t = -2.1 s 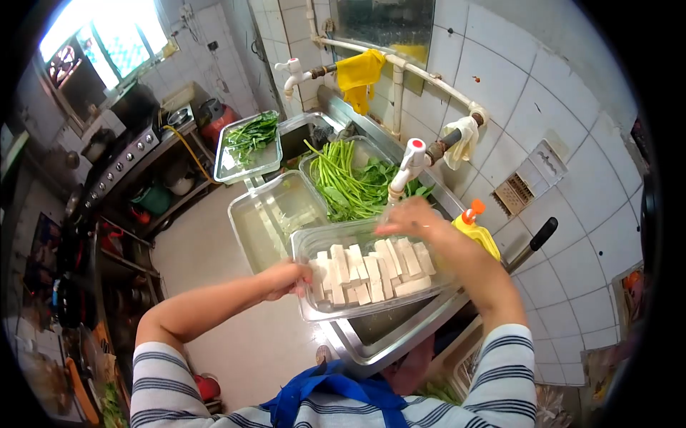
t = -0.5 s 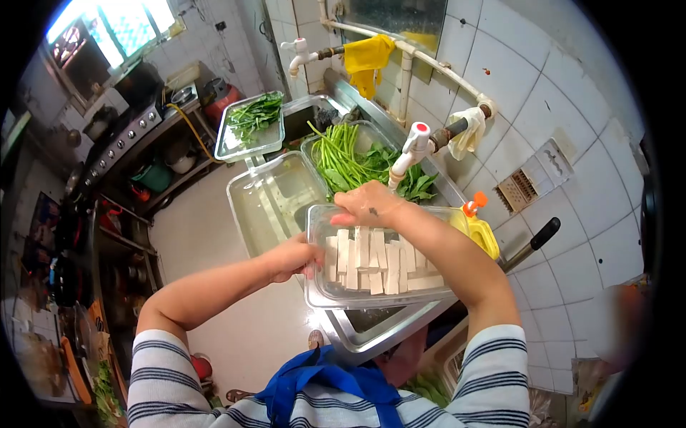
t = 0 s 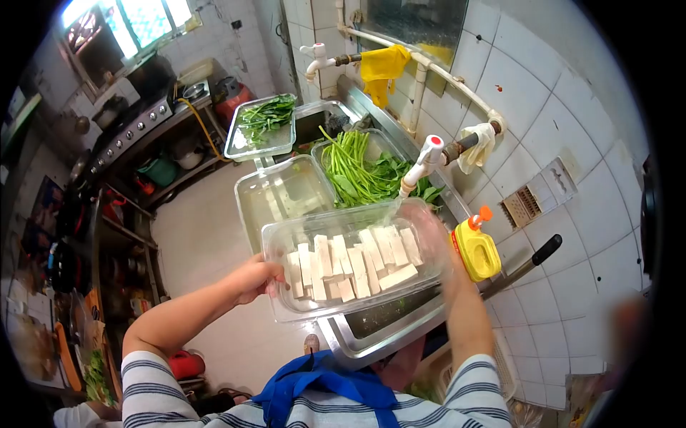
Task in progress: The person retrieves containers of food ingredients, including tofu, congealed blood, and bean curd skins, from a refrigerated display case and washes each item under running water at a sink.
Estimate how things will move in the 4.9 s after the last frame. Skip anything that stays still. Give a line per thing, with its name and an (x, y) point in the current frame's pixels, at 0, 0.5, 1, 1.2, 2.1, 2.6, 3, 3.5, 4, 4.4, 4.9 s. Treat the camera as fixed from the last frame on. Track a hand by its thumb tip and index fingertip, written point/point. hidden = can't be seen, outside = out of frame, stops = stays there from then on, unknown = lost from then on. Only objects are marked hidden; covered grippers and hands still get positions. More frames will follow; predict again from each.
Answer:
clear container of tofu strips: (354, 261) (340, 258) (338, 229) (343, 237) (354, 245) (350, 241) (352, 238) (361, 230) (344, 259) (279, 371) outside
left hand: (281, 276)/(285, 256) (261, 294)/(271, 277) (293, 274)/(295, 267) (297, 278)/(299, 268) (303, 283)/(305, 272) (303, 278)/(304, 266) (306, 276)/(307, 264) (318, 266)/(318, 256) (303, 313)/(296, 292) (268, 424)/(244, 403) outside
right hand: (418, 206)/(403, 208) (387, 202)/(376, 207) (406, 229)/(414, 215) (418, 168)/(442, 151) (421, 173)/(431, 141) (420, 169)/(424, 140) (419, 171)/(424, 140) (414, 174)/(421, 141) (419, 211)/(465, 198) (311, 381)/(311, 359) outside

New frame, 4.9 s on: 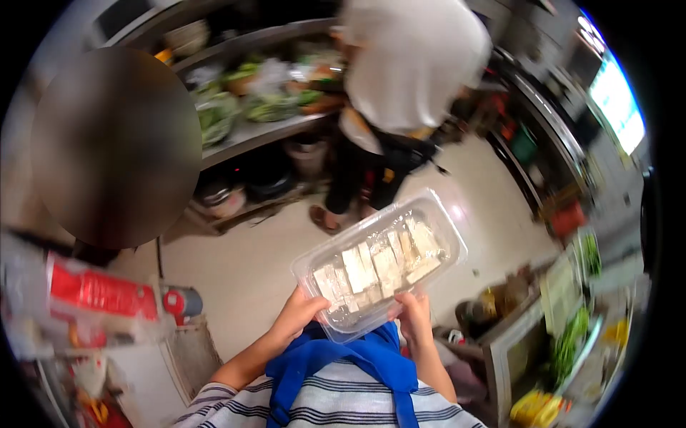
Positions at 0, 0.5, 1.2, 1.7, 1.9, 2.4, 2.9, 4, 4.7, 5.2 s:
clear container of tofu strips: (379, 264) (183, 222) (90, 207) (72, 208) (64, 216) (50, 240) (36, 266) (31, 278) stops
split cloth door curtain: hidden (40, 207) (40, 207) (40, 207) (40, 207) (10, 270) (10, 261) hidden hidden hidden
left hand: (327, 301)/(322, 277) (117, 276)/(109, 266) (29, 224)/(21, 221) (9, 198)/(2, 198) (26, 196)/(22, 193) unknown
right hand: (400, 295)/(403, 284) (201, 219)/(204, 221) (95, 197)/(98, 199) (76, 199)/(78, 201) (68, 204)/(68, 205) (51, 229)/(52, 230) (36, 256)/(38, 258) (31, 276)/(32, 275) stops

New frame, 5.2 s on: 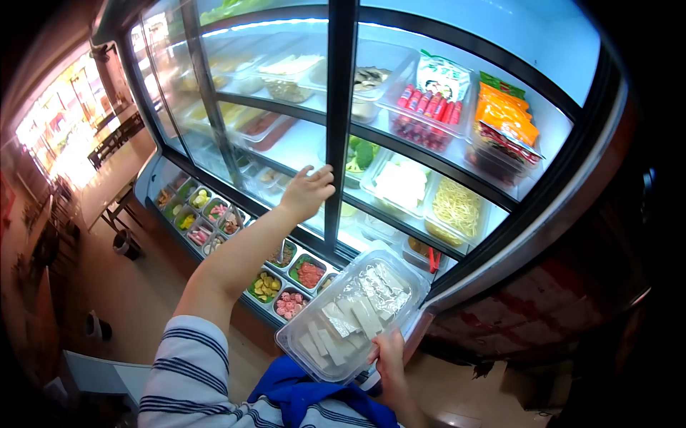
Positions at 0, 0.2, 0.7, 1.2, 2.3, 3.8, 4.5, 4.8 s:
clear container of tofu strips: (353, 315) (318, 290) (250, 215) (255, 155) (291, 137) (285, 134) stops
black-framed sliding glass door: (252, 118) (217, 113) (190, 91) (190, 91) (190, 91) (174, 89) (180, 83) (179, 86)
left hand: (322, 193)/(328, 192) (279, 173)/(284, 173) (209, 169)/(211, 168) (215, 186)/(231, 190) (283, 144)/(291, 147) (219, 107)/(205, 94) (220, 114)/(212, 98) (219, 114)/(211, 98)
right hand: (377, 338)/(383, 323) (344, 313)/(350, 300) (269, 230)/(284, 220) (279, 170)/(282, 167) (291, 149)/(297, 145) (245, 153)/(255, 149) (253, 121)/(254, 125) (252, 116)/(251, 119)

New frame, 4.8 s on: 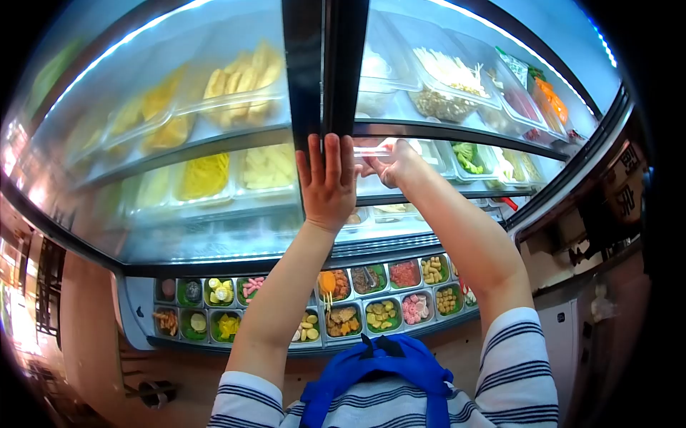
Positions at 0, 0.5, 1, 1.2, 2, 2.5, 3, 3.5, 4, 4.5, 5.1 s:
clear container of congealed blood slices: (371, 153) (425, 186) (519, 278) (539, 296) (591, 276) (595, 257) (599, 233) (596, 221) (607, 222) (615, 237) (621, 261)
split cloth door curtain: hidden hidden hidden hidden (589, 209) (589, 209) (589, 209) (613, 244) (634, 257) hidden hidden
black-framed sliding glass door: (188, 139) (196, 134) (308, 206) (308, 206) hidden hidden hidden hidden hidden hidden hidden
left hand: (355, 166)/(345, 140) (353, 168)/(347, 139) (512, 306)/(494, 289) (532, 317)/(524, 308) (590, 279)/(583, 277) (594, 257)/(590, 257) (598, 228)/(594, 229) (593, 217)/(592, 219) (605, 218)/(602, 219) (614, 232)/(612, 236) (622, 253)/(619, 257)
right hand: (379, 149)/(371, 153) (465, 213)/(462, 211) (535, 323)/(532, 321) (547, 335)/(543, 335) (596, 313)/(588, 313) (606, 279)/(604, 277) (604, 243)/(603, 245) (618, 219)/(622, 221) (639, 229)/(642, 234) (621, 246)/(622, 249) (623, 265)/(623, 265)

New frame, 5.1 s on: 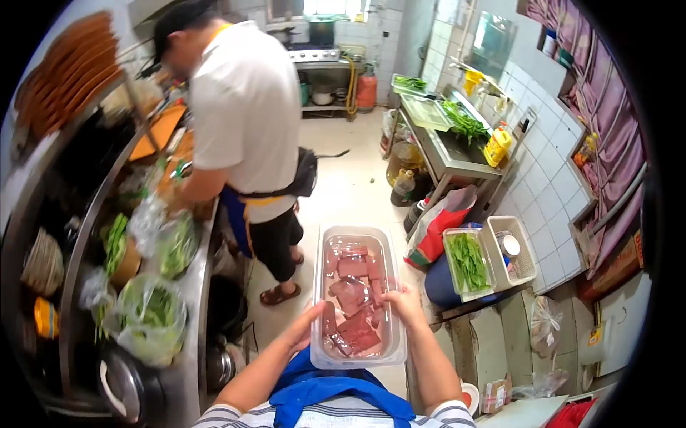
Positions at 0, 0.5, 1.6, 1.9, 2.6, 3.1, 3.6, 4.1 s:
clear container of congealed blood slices: (357, 296) (410, 148) (397, 72) (402, 69) (418, 74) (426, 73) (433, 70) (436, 69)
left hand: (320, 304)/(330, 300) (389, 161)/(392, 174) (378, 71)/(379, 73) (384, 65)/(385, 66) (404, 63)/(405, 66) (418, 59)/(418, 62) (429, 56)/(428, 57) (434, 56)/(435, 55)
right hand: (382, 295)/(381, 277) (426, 162)/(428, 155) (399, 75)/(402, 77) (406, 72)/(408, 77) (422, 77)/(431, 82) (427, 76)/(439, 86) (432, 72)/(443, 86) (436, 72)/(445, 86)

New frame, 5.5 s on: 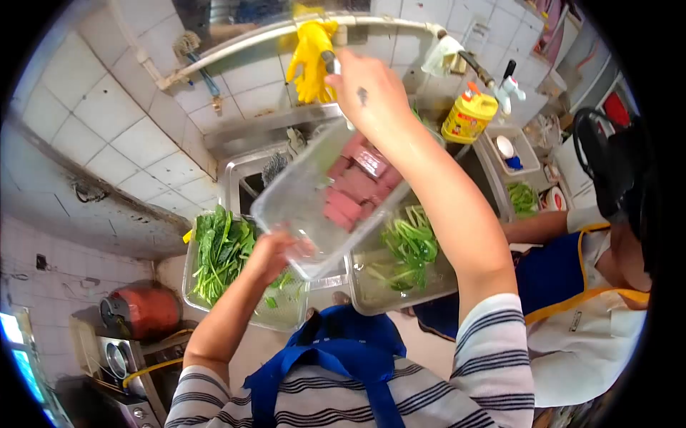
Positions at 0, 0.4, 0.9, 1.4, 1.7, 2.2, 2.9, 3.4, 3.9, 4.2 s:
clear container of congealed blood slices: (345, 193) (363, 193) (358, 188) (361, 201) (357, 206) (349, 211) (311, 227) (302, 202) (319, 185) (353, 202)
left hand: (288, 239)/(293, 222) (308, 227)/(317, 219) (298, 208)/(306, 201) (302, 220)/(308, 214) (293, 230)/(301, 220) (288, 235)/(284, 216) (243, 278)/(248, 261) (253, 268)/(260, 255) (292, 269)/(287, 252) (272, 193)/(275, 209)
right hand: (326, 78)/(342, 67) (346, 64)/(341, 54) (335, 168)/(330, 143) (309, 188)/(306, 170) (322, 181)/(326, 174) (306, 194)/(310, 177) (350, 146)/(341, 151) (365, 148)/(358, 138) (351, 176)/(347, 154) (361, 170)/(337, 164)

